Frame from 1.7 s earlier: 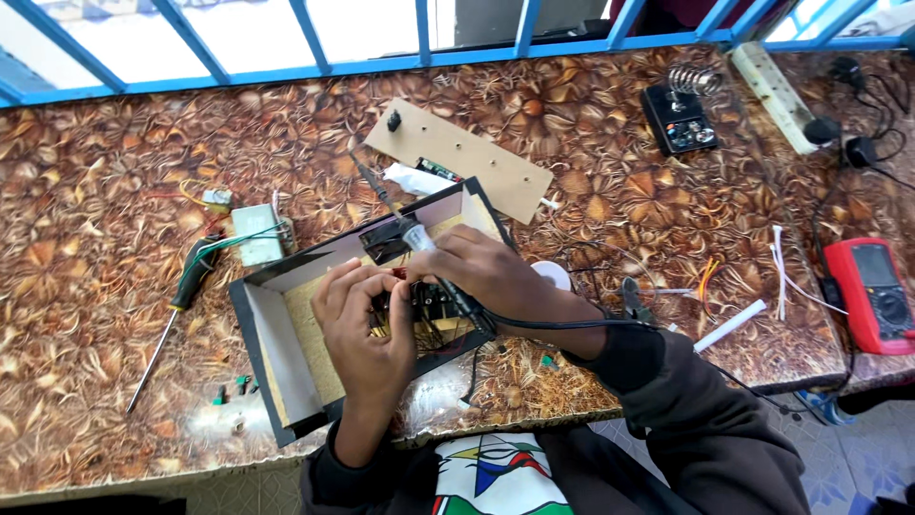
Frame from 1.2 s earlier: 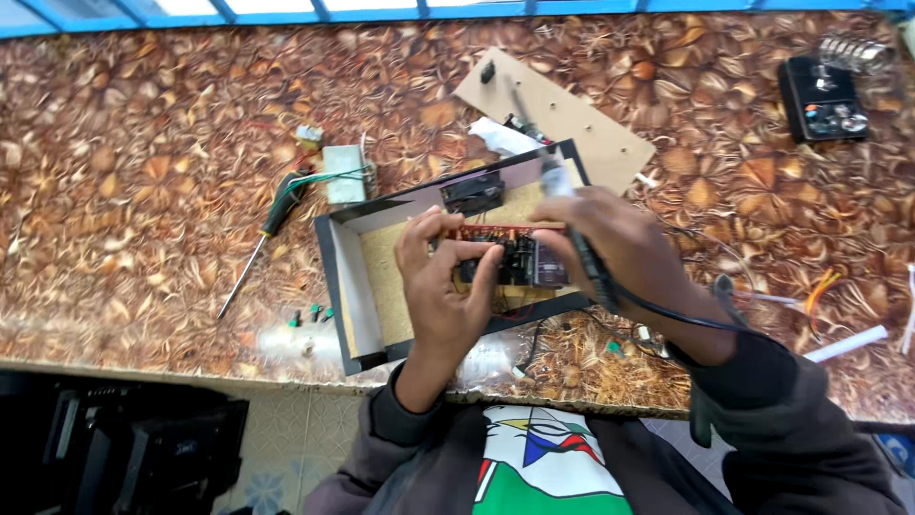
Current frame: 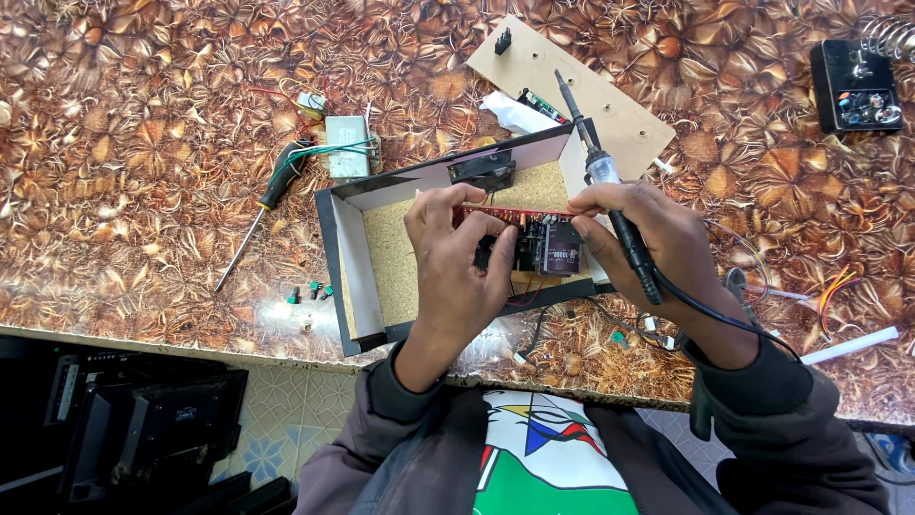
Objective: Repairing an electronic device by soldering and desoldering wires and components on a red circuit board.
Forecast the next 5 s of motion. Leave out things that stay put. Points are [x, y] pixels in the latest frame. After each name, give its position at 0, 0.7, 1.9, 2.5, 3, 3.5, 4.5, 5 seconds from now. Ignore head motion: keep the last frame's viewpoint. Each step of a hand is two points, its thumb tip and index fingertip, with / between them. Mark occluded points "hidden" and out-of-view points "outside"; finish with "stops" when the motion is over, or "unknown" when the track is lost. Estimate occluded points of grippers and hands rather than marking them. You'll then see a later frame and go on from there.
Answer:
soldering iron with black and clear handle: [603, 175] [603, 185] [754, 401] [753, 394] [834, 441] [698, 345] [675, 323] [676, 329]
red circuit board: [526, 239] [526, 242] [507, 269] [507, 272] [502, 276] [499, 292] [497, 284] [498, 282]
left hand: [510, 228]/[501, 237] [512, 227]/[500, 240] [511, 312]/[493, 323] [510, 313]/[494, 328] [506, 320]/[490, 336] [504, 340]/[491, 353] [497, 333]/[488, 351] [497, 331]/[489, 351]
right hand: [578, 218]/[576, 200] [581, 222]/[570, 205] [790, 402]/[767, 399] [785, 393]/[769, 391] [861, 454]/[816, 464] [751, 353]/[710, 333] [715, 315]/[683, 311] [724, 334]/[688, 323]

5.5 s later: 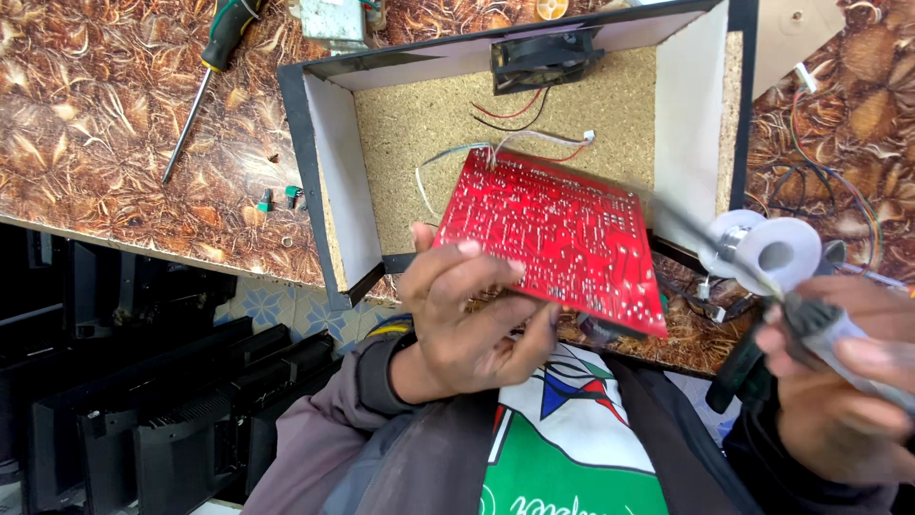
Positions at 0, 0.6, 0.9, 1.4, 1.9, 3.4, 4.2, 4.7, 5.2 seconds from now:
soldering iron with black and clear handle: [829, 336] [734, 218] [733, 212] [735, 209] [711, 195] [681, 175] [712, 222] [701, 216] outside
red circuit board: [550, 239] [615, 223] [613, 218] [615, 222] [603, 210] [602, 202] [601, 217] [590, 211] [629, 216]
left hand: [549, 305]/[531, 318] [611, 224]/[591, 211] [595, 217]/[591, 207] [595, 223]/[594, 215] [603, 200]/[594, 195] [611, 207]/[612, 189] [614, 208]/[601, 195] [607, 211]/[599, 204] [628, 205]/[610, 198]
right hand: [839, 362]/[786, 316] [694, 245]/[685, 225] [694, 241]/[684, 216] [696, 234]/[692, 210] [652, 238]/[653, 199] [651, 225]/[637, 180] [676, 269]/[671, 221] [653, 255]/[650, 214] outside

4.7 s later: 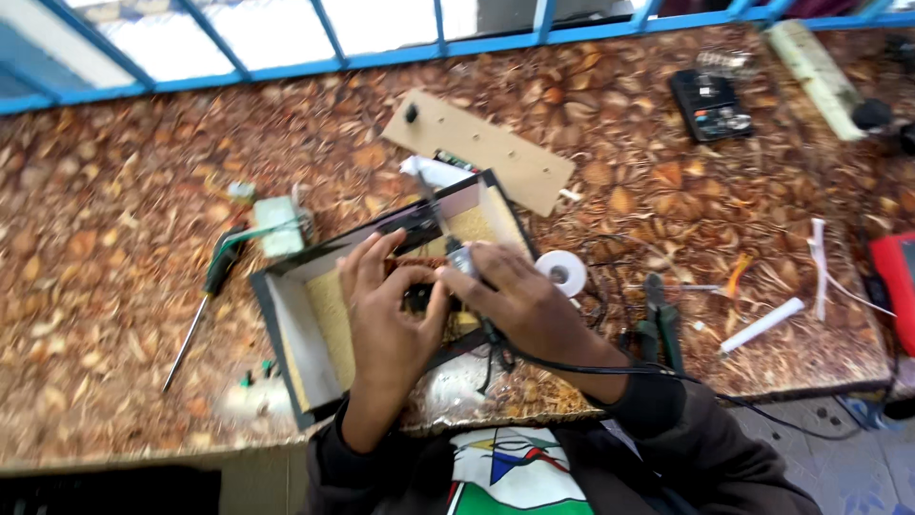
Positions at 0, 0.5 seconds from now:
soldering iron with black and clear handle: [463, 263] [669, 229]
red circuit board: [420, 283] [449, 282]
right hand: [457, 293]/[435, 269] [651, 255]/[667, 193]

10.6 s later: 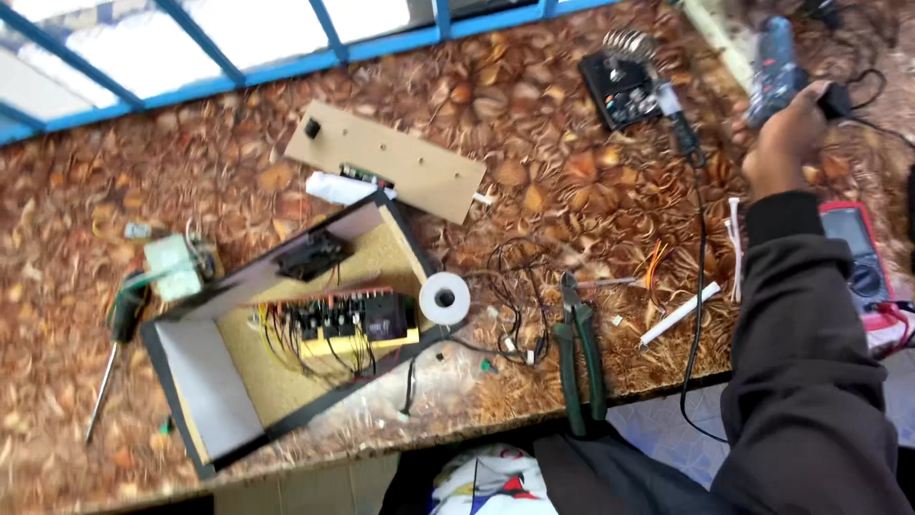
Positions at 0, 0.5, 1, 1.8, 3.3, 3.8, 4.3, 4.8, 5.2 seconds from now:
white spool of solder wire: [445, 298] [445, 298] [445, 298] [445, 298] [445, 298] [445, 298] [445, 298] [416, 411] [381, 424]

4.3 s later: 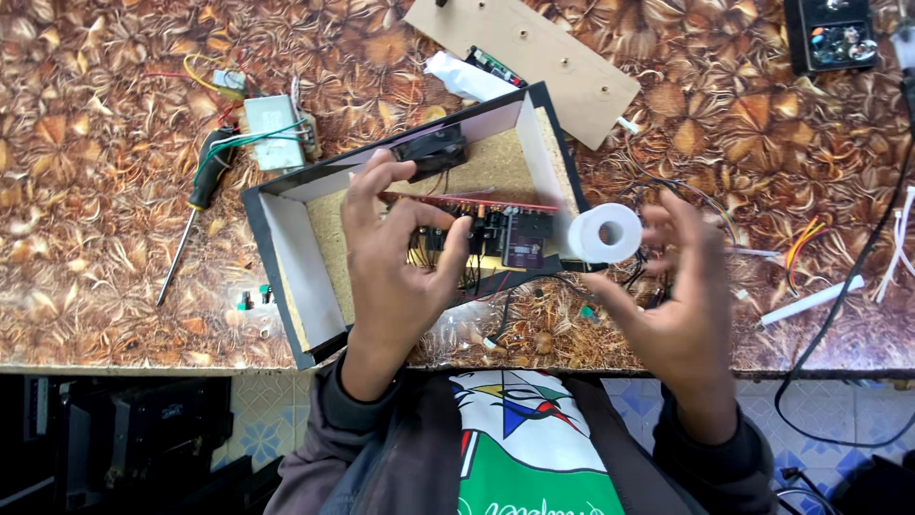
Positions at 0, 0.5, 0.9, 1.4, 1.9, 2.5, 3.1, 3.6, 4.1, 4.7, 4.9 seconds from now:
soldering iron with black and clear handle: [906, 50] [906, 50] [906, 50] [906, 50] [906, 50] [906, 50] [906, 50] outside [722, 294] [637, 314] [629, 310]
red circuit board: [475, 232] [468, 231] [468, 231] [468, 231] [463, 237] [462, 244] [466, 252] [463, 254] [433, 275] stops
white spool of solder wire: [608, 233] [592, 354] [534, 358] [454, 372] [366, 320] [394, 326] [391, 326] [396, 339] [409, 371] [417, 381] [418, 381]
left hand: [460, 222]/[448, 228] [600, 407]/[598, 316] [552, 393]/[555, 356] [485, 400]/[488, 380] [400, 321]/[404, 312] [439, 307]/[424, 295] [439, 316]/[426, 310] [440, 324]/[423, 316] [427, 370]/[407, 345] [407, 350]/[404, 346] [410, 347]/[406, 342]
right hand: [596, 276]/[666, 198] [611, 399]/[591, 309] [579, 436]/[564, 315] [539, 364]/[547, 348] [504, 287]/[509, 208] [499, 325]/[515, 254] outside/[870, 69] outside [734, 284]/[733, 282] [684, 303]/[660, 284] [676, 297]/[655, 286]

